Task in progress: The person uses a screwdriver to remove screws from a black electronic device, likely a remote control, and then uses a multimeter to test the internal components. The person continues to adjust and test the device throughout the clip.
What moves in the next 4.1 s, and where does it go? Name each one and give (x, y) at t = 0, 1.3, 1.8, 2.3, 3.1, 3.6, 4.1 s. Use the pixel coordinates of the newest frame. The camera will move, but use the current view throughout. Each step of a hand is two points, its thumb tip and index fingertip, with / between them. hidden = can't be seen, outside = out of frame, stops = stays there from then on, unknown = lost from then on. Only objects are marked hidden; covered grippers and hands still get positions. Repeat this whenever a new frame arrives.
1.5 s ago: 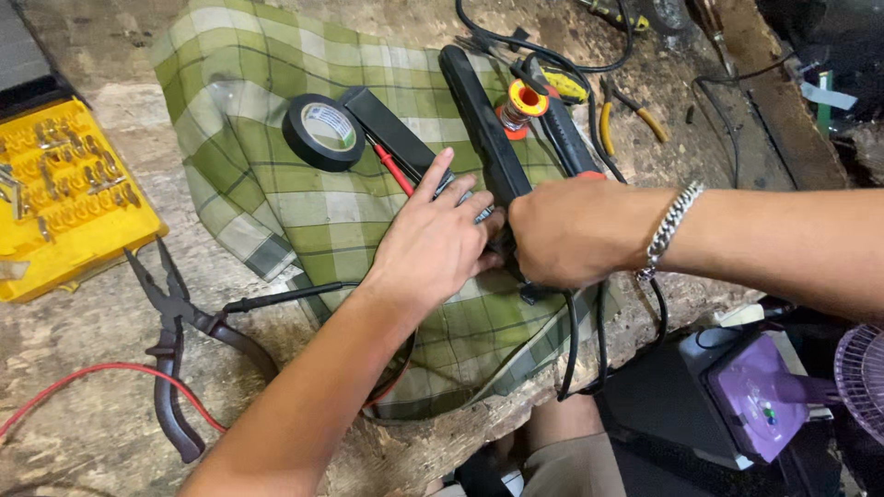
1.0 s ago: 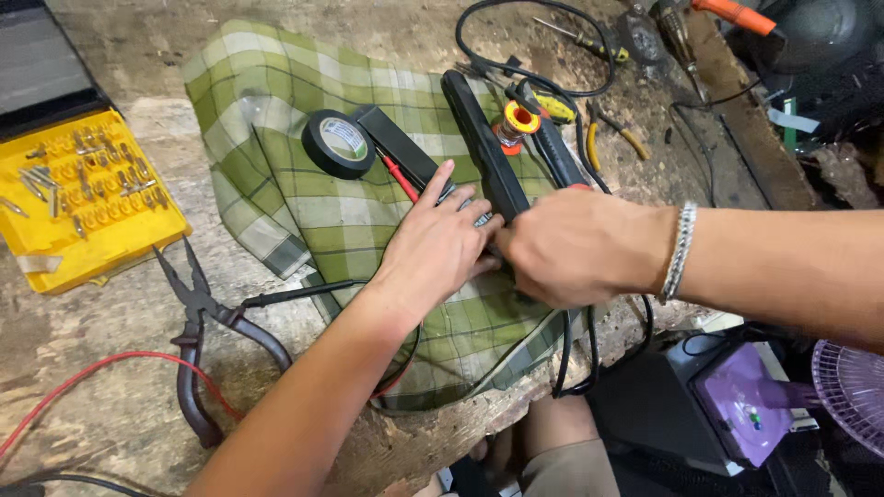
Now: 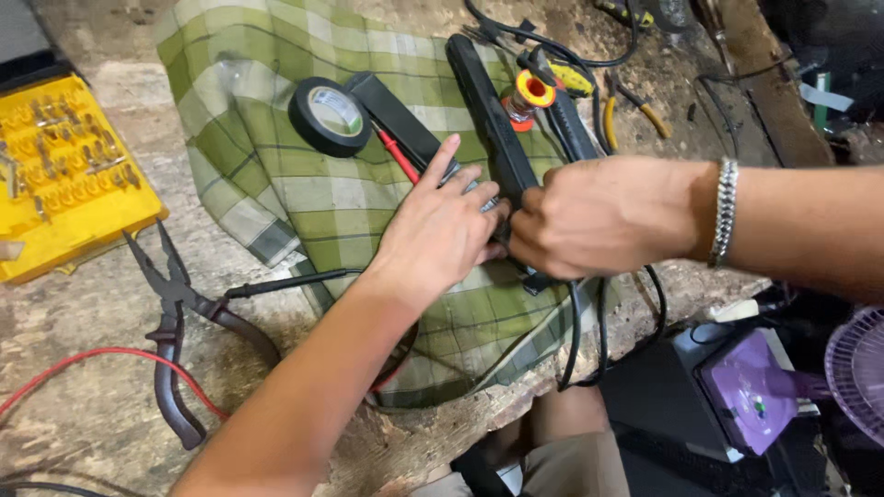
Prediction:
yellow-handled bit screwdriver: hidden hidden hidden hidden (594, 266) (629, 164) (635, 149)
left hand: (501, 254)/(503, 207) (503, 258)/(506, 208) (503, 257)/(503, 208) (501, 258)/(508, 205) (506, 255)/(510, 205) (503, 230)/(505, 245) (499, 167)/(495, 169)
right hand: (561, 247)/(546, 238) (534, 239)/(567, 245) (534, 242)/(578, 240) (541, 266)/(553, 258) (587, 279)/(558, 234) (619, 173)/(627, 142) (635, 160)/(647, 130)

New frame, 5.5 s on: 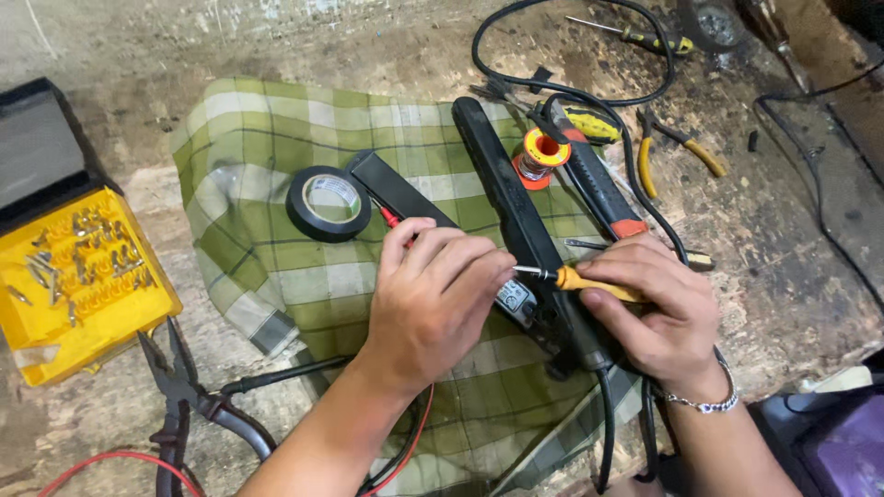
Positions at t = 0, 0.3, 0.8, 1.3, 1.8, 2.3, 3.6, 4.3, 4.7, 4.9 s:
yellow-handled bit screwdriver: (580, 282) (590, 280) (587, 289) (589, 280) (589, 293) (586, 299) (577, 278) (574, 311) (569, 318) (567, 321)
left hand: (505, 263)/(505, 268) (513, 265)/(515, 264) (524, 276)/(525, 275) (518, 272)/(512, 278) (502, 280)/(514, 282) (502, 276)/(500, 269) (498, 280)/(501, 282) (520, 300)/(517, 301) (504, 318)/(530, 299) (518, 318)/(517, 301)
right hand: (583, 292)/(584, 272) (591, 289)/(594, 273) (591, 297)/(590, 276) (595, 295)/(600, 275) (597, 307)/(590, 292) (591, 311)/(578, 291) (590, 298)/(578, 268) (577, 335)/(538, 297) (593, 372)/(560, 352) (601, 366)/(559, 347)

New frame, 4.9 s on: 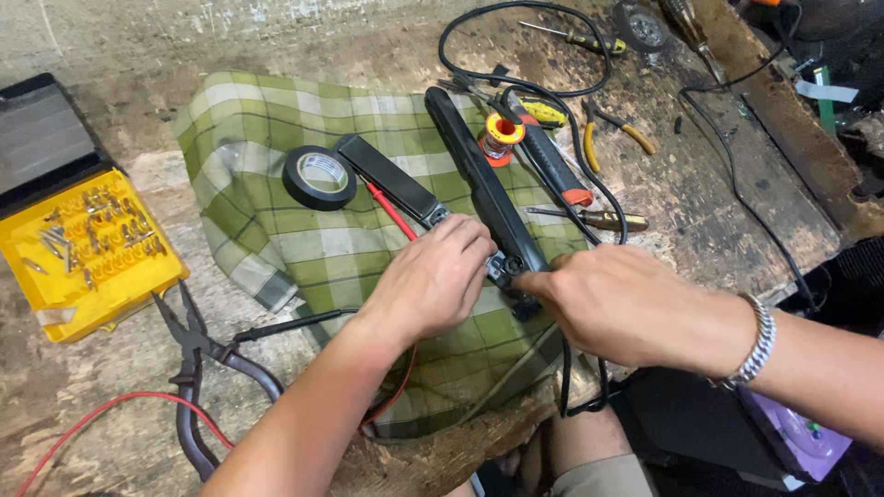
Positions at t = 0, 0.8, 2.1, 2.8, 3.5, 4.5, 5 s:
yellow-handled bit screwdriver: (525, 257) (520, 270) (508, 269) hidden hidden (511, 271) hidden
left hand: (487, 264)/(486, 251) (483, 284)/(486, 251) stops
right hand: (555, 294)/(522, 287) (524, 276)/(528, 281) (500, 262)/(516, 263) (505, 281)/(528, 277) (526, 277)/(528, 270) (532, 275)/(516, 270) (509, 268)/(528, 274)

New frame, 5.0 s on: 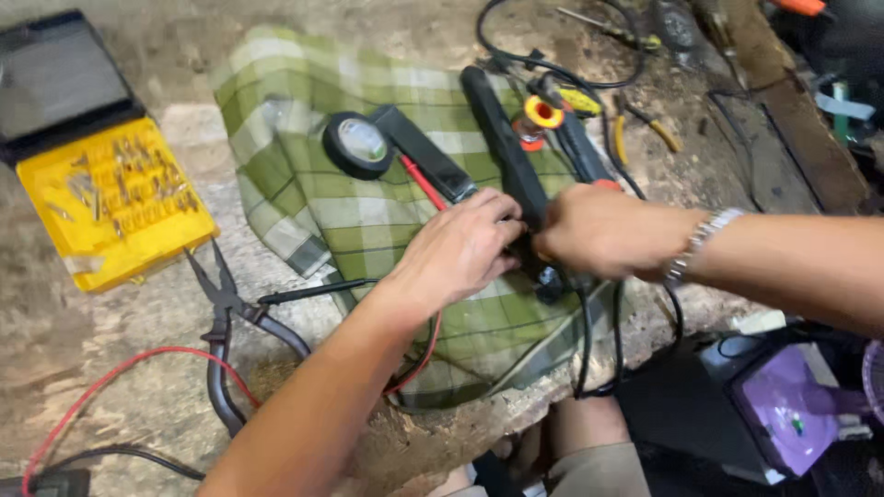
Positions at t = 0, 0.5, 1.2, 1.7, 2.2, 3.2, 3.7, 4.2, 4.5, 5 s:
black hair straightener: (518, 177) (504, 168) (515, 180) (515, 177) (516, 174) (525, 180) (525, 181) (522, 188) (534, 193) (526, 191)
left hand: (514, 265)/(514, 236) (491, 269)/(499, 238) (500, 271)/(502, 240) (513, 263)/(512, 235) (514, 263)/(514, 232) (525, 269)/(523, 236) (524, 266)/(518, 239) (510, 262)/(515, 240) (531, 266)/(538, 240) (537, 265)/(526, 247)
right hand: (541, 251)/(555, 258) (527, 256)/(537, 261) (548, 273)/(540, 272) (571, 265)/(548, 236) (541, 243)/(554, 248) (589, 274)/(565, 264) (593, 280)/(583, 279) (557, 257)/(548, 251) (555, 275)/(560, 284) (557, 117)/(534, 77)

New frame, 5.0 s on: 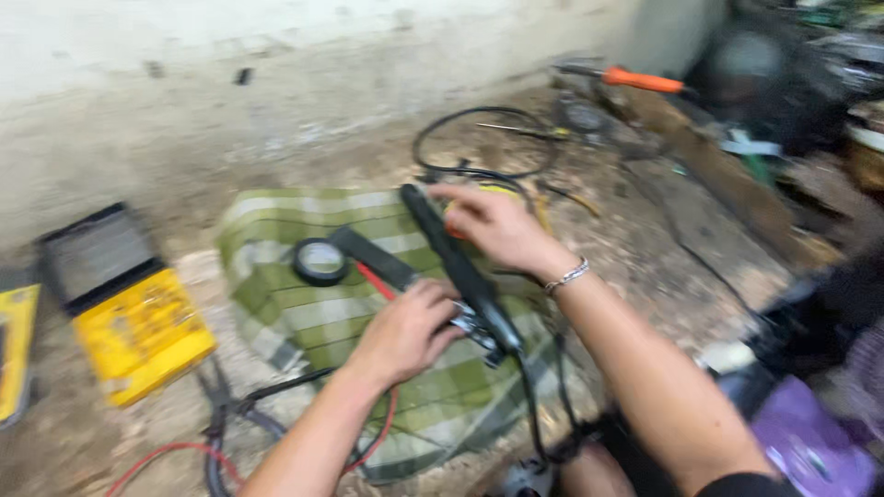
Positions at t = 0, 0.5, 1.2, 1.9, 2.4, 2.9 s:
left hand: (464, 331)/(454, 318) (385, 261)/(400, 250) (426, 277)/(430, 269) (444, 295)/(448, 292) (440, 296)/(442, 290) (443, 293)/(453, 288)
right hand: (451, 219)/(430, 194) (458, 203)/(448, 176) (471, 193)/(463, 168) (456, 202)/(443, 177) stops

